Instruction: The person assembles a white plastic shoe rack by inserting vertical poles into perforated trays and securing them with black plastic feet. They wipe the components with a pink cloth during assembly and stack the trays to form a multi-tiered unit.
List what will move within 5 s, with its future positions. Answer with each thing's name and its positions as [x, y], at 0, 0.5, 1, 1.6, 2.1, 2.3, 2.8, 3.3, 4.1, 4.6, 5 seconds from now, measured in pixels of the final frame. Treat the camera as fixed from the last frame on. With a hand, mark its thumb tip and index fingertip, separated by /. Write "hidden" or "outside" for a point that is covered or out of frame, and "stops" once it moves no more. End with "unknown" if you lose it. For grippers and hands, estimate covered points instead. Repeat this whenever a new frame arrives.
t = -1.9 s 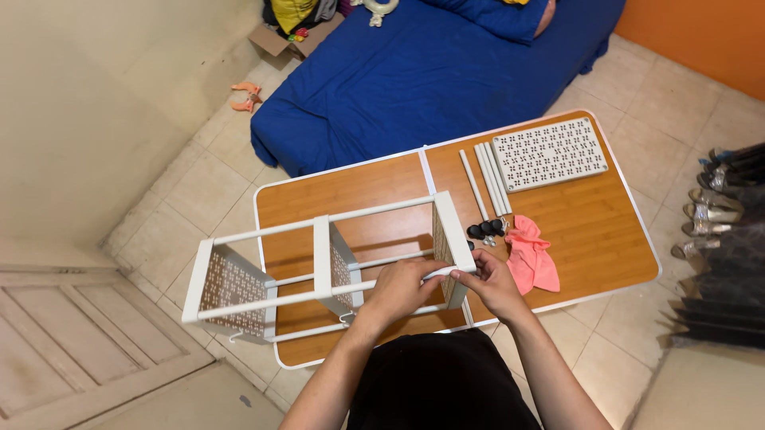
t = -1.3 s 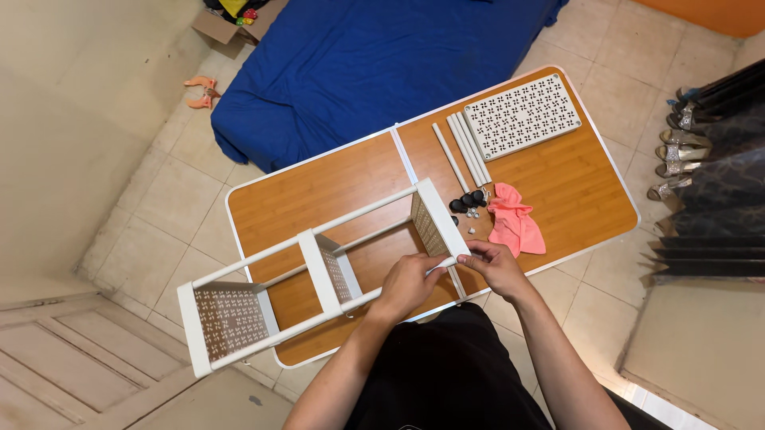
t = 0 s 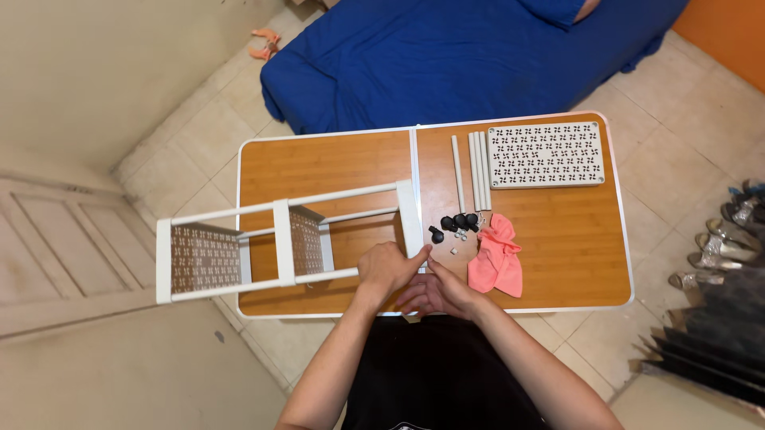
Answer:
white three-tier plastic rack: [293, 244] [302, 248] [290, 251] [289, 257] [287, 257] [285, 257] [285, 243] [288, 255] [285, 266] stops
left hand: [433, 250]/[395, 265] [439, 252]/[407, 264] [422, 245]/[398, 272] [424, 253]/[404, 271] [396, 272]/[388, 275] [390, 278]/[391, 273] [393, 284]/[387, 281] [399, 288]/[399, 285] [390, 304]/[387, 297] [387, 309]/[387, 305] [386, 309]/[384, 302]
right hand: [429, 255]/[402, 289] [437, 254]/[396, 293] [425, 254]/[382, 254] [426, 260]/[390, 243] [427, 257]/[405, 273] [419, 272]/[421, 258] [413, 283]/[413, 278] [415, 288]/[418, 285] [405, 299]/[409, 295] [404, 305]/[409, 302] [401, 303]/[406, 300]

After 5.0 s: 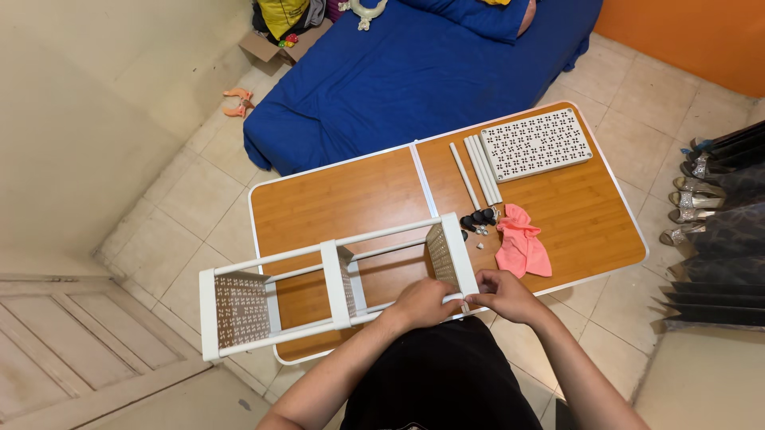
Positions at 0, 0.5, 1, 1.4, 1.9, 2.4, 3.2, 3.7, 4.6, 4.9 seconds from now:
white three-tier plastic rack: [341, 287] [340, 280] [342, 284] [341, 284] [339, 288] [339, 295] [375, 232] [411, 191] [403, 200] [404, 200]
left hand: [463, 303]/[455, 299] [432, 225]/[428, 216] [433, 224]/[431, 222] [433, 228]/[434, 225] [435, 229]/[428, 228] [432, 235]/[432, 232] [388, 207]/[389, 198] [341, 228]/[360, 212] [346, 250]/[366, 274] [354, 260]/[363, 284]
right hand: [468, 298]/[470, 295] [449, 220]/[447, 203] [448, 227]/[441, 218] [447, 228]/[440, 221] [446, 230]/[448, 235] [446, 236]/[439, 247] [475, 201]/[467, 191] [518, 223]/[450, 223] [490, 225]/[477, 252] [494, 231]/[467, 246]

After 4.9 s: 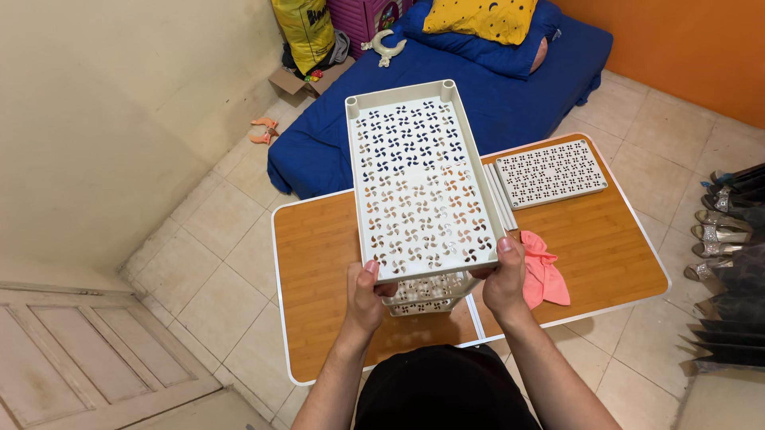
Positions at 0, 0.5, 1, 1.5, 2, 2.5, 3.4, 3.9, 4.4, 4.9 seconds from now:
white three-tier plastic rack: [420, 208] [422, 206] [415, 206] [428, 206] [452, 208] [447, 216] [417, 231] [416, 220] [402, 217] [422, 208]
left hand: [371, 263]/[379, 289] [370, 268]/[392, 284] [372, 281]/[393, 293] [373, 279]/[379, 257] [454, 271]/[447, 257] [469, 285]/[458, 261] [370, 291]/[393, 295] [413, 320]/[393, 292] [490, 333]/[465, 312] [538, 296]/[487, 268]
right hand: [507, 238]/[481, 254] [500, 254]/[474, 263] [500, 249]/[475, 263] [509, 263]/[486, 258] [526, 253]/[503, 253] [522, 268]/[509, 223] [498, 254]/[486, 277] [479, 291]/[475, 282] [493, 304]/[491, 299] [512, 279]/[512, 273]

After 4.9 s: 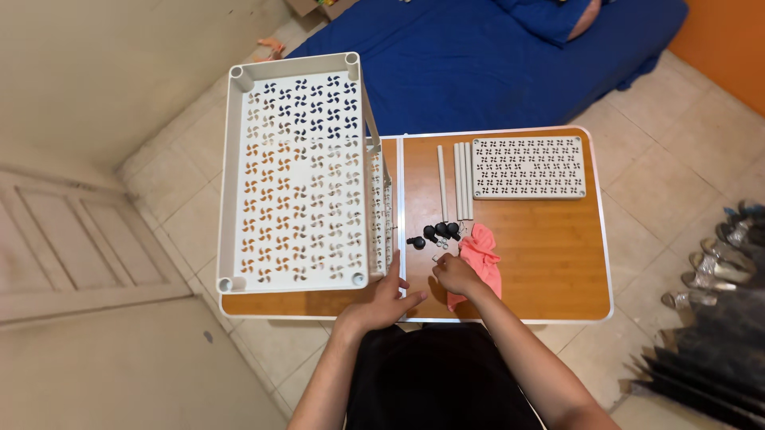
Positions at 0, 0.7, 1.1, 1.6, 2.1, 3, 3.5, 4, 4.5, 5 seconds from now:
white three-tier plastic rack: [307, 183] [307, 183] [307, 183] [307, 183] [307, 183] [307, 183] [309, 199] [273, 216] [253, 224] [251, 228]
white plastic pole: [442, 183] [442, 183] [437, 176] [427, 177] [431, 145] [387, 314] [415, 299] [470, 249] [458, 237] [439, 272]
left hand: [421, 297]/[391, 256] [399, 284]/[386, 263] [347, 299]/[343, 298] [397, 310]/[402, 268] [303, 316]/[294, 246] [217, 357]/[203, 312] [240, 275]/[265, 259] [172, 253]/[219, 252] [159, 239]/[207, 243] [154, 265]/[205, 259]
right hand: [434, 268]/[440, 261] [432, 237]/[438, 224] [420, 223]/[430, 211] [441, 186]/[437, 176] [464, 233]/[475, 216] [298, 350]/[297, 331] [328, 340]/[328, 316] [410, 280]/[407, 254] [396, 272]/[391, 254] [366, 306]/[364, 284]

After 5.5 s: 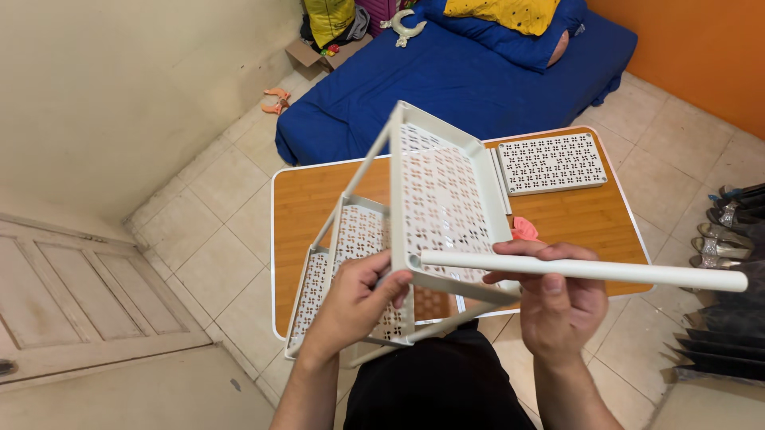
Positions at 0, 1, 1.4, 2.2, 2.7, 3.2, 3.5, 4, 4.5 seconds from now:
white three-tier plastic rack: [400, 239] [392, 215] [390, 209] [396, 208] [402, 205] [410, 197] stops
white plastic pole: [580, 270] [599, 157] [556, 150] [582, 196] [592, 195] [597, 193] [570, 182] [565, 187] [574, 203]
left hand: [410, 275]/[422, 269] [458, 238]/[453, 220] [470, 232]/[460, 217] [464, 256]/[456, 231] [465, 261]/[455, 221] [462, 254]/[452, 215] [465, 266]/[458, 228] [459, 266]/[450, 225] [459, 269]/[451, 227]
right hand: [554, 274]/[545, 253] [527, 191]/[527, 177] [512, 185]/[509, 177] [511, 229]/[512, 216] [504, 234]/[506, 214] [488, 235]/[494, 219] [488, 243]/[485, 229] [479, 245]/[483, 226] [479, 250]/[485, 235]

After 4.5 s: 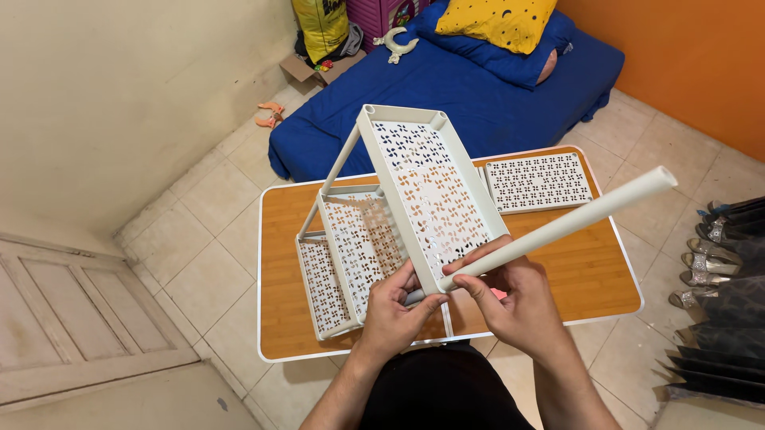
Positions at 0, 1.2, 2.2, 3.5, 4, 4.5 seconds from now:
white three-tier plastic rack: [397, 225] [392, 207] [371, 215] [376, 210] stops
white plastic pole: [555, 231] [444, 235] [390, 291] [399, 277] [402, 287] [401, 288]
left hand: [443, 295]/[435, 252] [407, 292]/[402, 268] [400, 320]/[403, 313] [428, 293]/[413, 306] [436, 290]/[407, 319] [435, 302]/[398, 319]
right hand: [462, 278]/[467, 262] [417, 288]/[412, 271] [437, 300]/[422, 289] [422, 285]/[399, 272] [430, 288]/[402, 280] [432, 292]/[417, 265]

